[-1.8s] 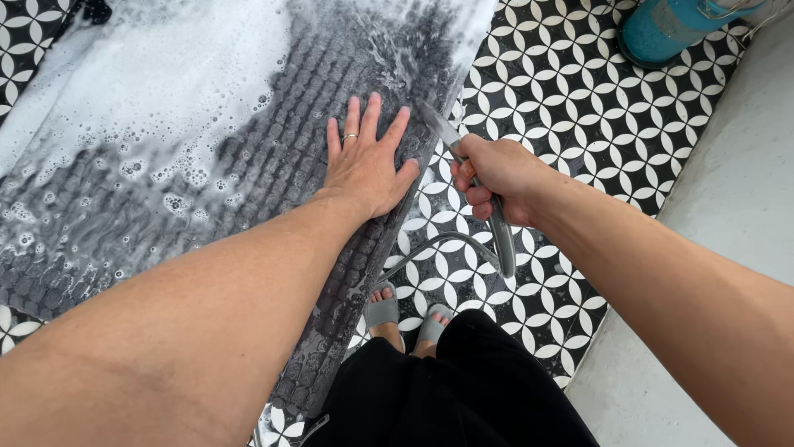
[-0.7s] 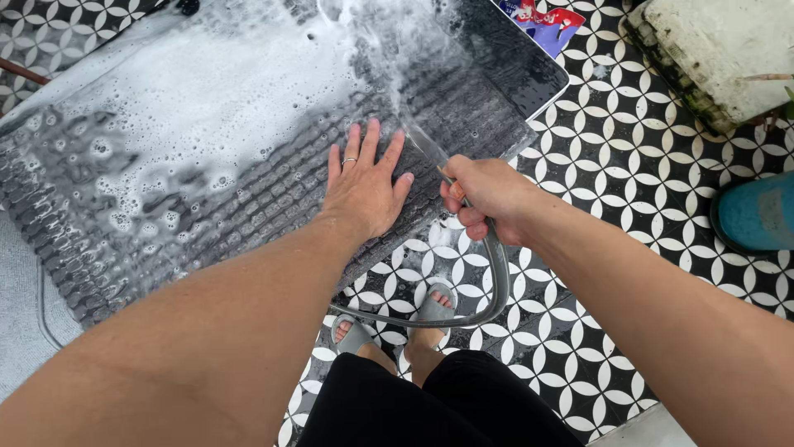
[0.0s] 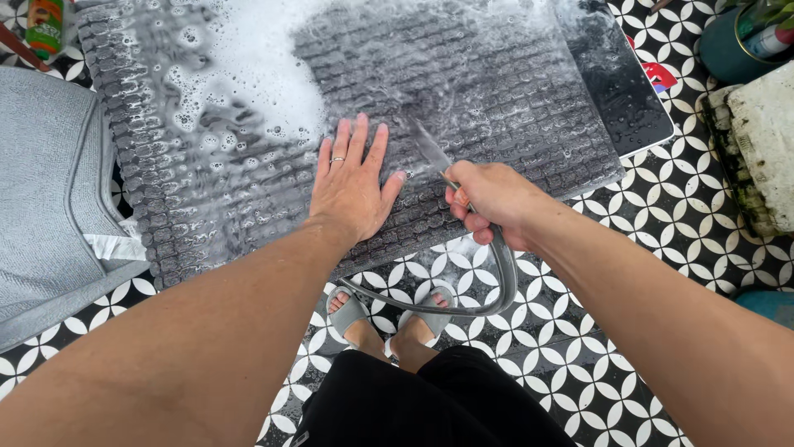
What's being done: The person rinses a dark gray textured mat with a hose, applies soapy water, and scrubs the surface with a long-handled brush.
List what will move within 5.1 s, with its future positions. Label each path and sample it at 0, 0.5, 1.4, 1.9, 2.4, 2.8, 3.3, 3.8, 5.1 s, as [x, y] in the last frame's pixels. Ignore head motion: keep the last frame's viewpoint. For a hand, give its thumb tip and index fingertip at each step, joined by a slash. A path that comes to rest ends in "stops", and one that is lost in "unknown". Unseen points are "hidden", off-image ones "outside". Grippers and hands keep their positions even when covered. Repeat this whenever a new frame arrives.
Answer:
gray hose with orange connector: [502, 261] [532, 277] [589, 302] [591, 300] [602, 288] [654, 274] [630, 317] [525, 314] [288, 364]
left hand: [402, 175]/[381, 124] [434, 177]/[410, 126] [425, 200]/[427, 154] [433, 231]/[419, 166] [449, 226]/[432, 160] [538, 182]/[524, 154] [472, 185]/[467, 194] [346, 226]/[350, 223] [191, 291]/[139, 248]
right hand: [449, 176]/[452, 199] [497, 201]/[493, 226] [572, 203]/[569, 225] [546, 213]/[544, 237] [569, 204]/[570, 223] [658, 183]/[652, 200] [571, 240]/[572, 269] [440, 267]/[450, 288] [195, 287]/[213, 309]

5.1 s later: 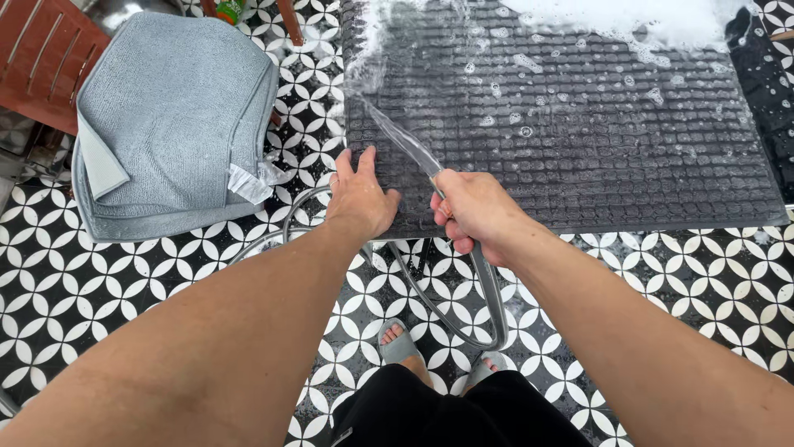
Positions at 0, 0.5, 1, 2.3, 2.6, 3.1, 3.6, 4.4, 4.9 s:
gray hose with orange connector: [486, 276] [471, 236] [524, 268] [626, 330] [647, 365] [532, 337] [502, 311] [517, 303] [602, 342]
left hand: [394, 198]/[366, 150] [393, 194]/[380, 161] [410, 183]/[385, 135] [567, 241]/[559, 184] [625, 246]/[638, 198] [491, 203]/[486, 155] [465, 210]/[450, 156] [484, 226]/[506, 175] [595, 231]/[593, 178]
right hand: [437, 184]/[438, 208] [439, 134]/[434, 157] [478, 185]/[474, 205] [598, 246]/[587, 265] [634, 254]/[615, 290] [486, 246]/[475, 261] [475, 216]/[467, 228] [492, 201]/[486, 221] [620, 247]/[604, 259]

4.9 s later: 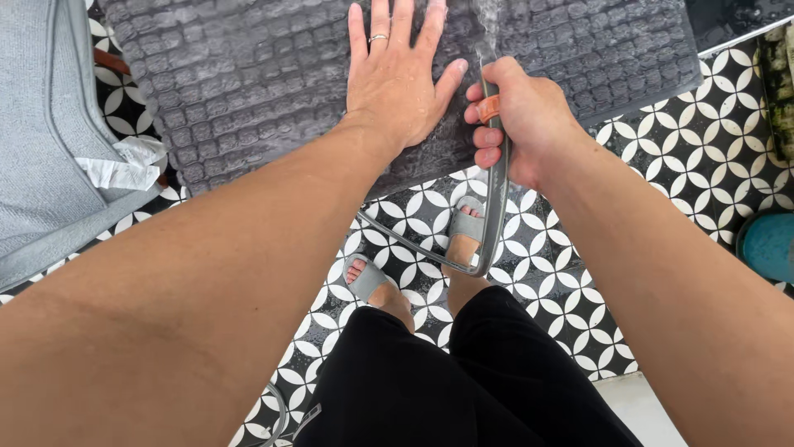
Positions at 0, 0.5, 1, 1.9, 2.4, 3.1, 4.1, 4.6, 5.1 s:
gray hose with orange connector: [496, 192] [587, 194] [546, 178] [531, 180] [550, 176] [578, 198] [677, 6] [617, 3] [622, 2]
dark gray textured mat: [372, 62] [372, 62] [372, 62] [372, 62] [372, 62] [372, 62] [372, 62] outside outside
left hand: [458, 64]/outside [570, 55]/outside [471, 48]/outside [467, 78]/[436, 6] [462, 72]/[435, 2] [459, 53]/outside [445, 30]/outside [408, 2]/outside outside/[366, 13]
right hand: [486, 74]/[475, 96] [604, 74]/[585, 98] [547, 45]/[533, 71] [504, 54]/[495, 78] [579, 43]/[561, 61] [554, 85]/[546, 110] outside outside outside

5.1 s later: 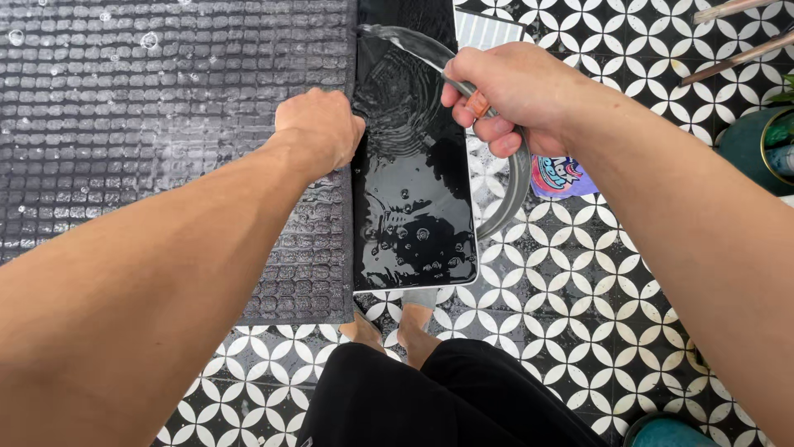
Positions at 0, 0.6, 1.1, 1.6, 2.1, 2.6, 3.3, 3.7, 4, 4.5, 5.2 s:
gray hose with orange connector: [519, 180] [545, 172] [546, 181] [536, 216] [517, 314] [382, 232] [353, 266] [364, 270] [362, 282] [358, 272] [324, 272]
dark gray textured mat: [155, 143] [154, 182] [155, 217] [130, 210] stops
left hand: [349, 127]/[336, 136] [397, 124]/[382, 136] [411, 136]/[393, 141] [402, 115]/[395, 96] [449, 143]/[454, 144] [365, 128]/[387, 181] [346, 147]/[371, 199] [318, 151]/[351, 185] [308, 149]/[352, 170] [298, 134]/[337, 155] [286, 140]/[317, 169]
right hand: [455, 75]/[457, 103] [475, 72]/[479, 99] [466, 80]/[474, 107] [443, 154]/[460, 180] [457, 204]/[458, 232] [349, 57]/[346, 71] [332, 30]/[351, 47] [303, 95]/[298, 117] [290, 112]/[292, 130] [281, 104]/[283, 128] [273, 102]/[278, 136]

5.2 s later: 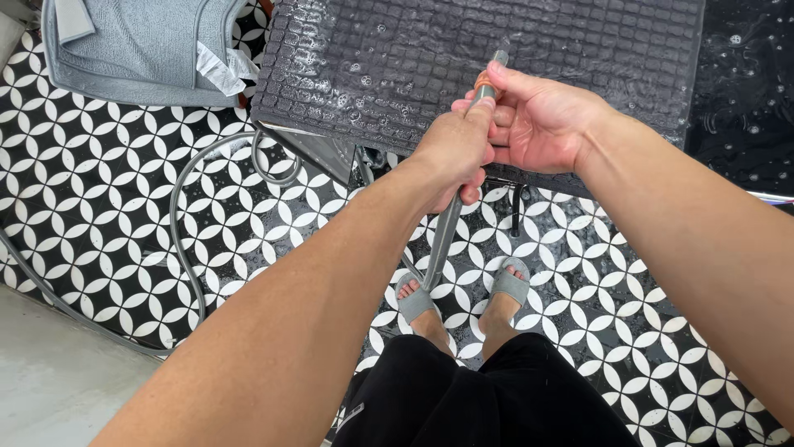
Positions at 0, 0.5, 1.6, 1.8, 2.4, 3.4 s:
gray hose with orange connector: [447, 226] [429, 233] [449, 155] [447, 159] [410, 194] [368, 172]
left hand: [486, 95]/[492, 134] [482, 116]/[479, 133] [395, 18]/[407, 43] [363, 6]/[370, 11] [250, 63]/[243, 51] [356, 81]/[333, 18]
right hand: [493, 58]/[479, 90] [499, 57]/[473, 97] [442, 129]/[441, 176] [431, 119]/[434, 171] [392, 170]/[410, 216] [371, 130]/[353, 170]

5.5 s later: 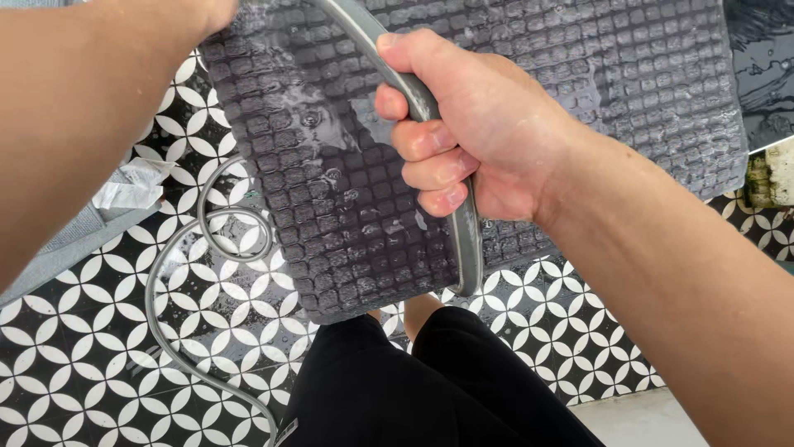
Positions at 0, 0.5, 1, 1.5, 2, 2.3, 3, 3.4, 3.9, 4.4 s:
gray hose with orange connector: [424, 109] [351, 120] [340, 106] [364, 107] [448, 51] [491, 31] [602, 51] [583, 68] [584, 114] [461, 206]
right hand: [388, 49]/[404, 111] [326, 56]/[326, 120] [323, 48]/[319, 108] [343, 57]/[345, 114] outside/[440, 55] outside/[482, 45] [603, 3]/[596, 66] [578, 19]/[572, 82] [579, 72]/[571, 134] [444, 171]/[469, 225]

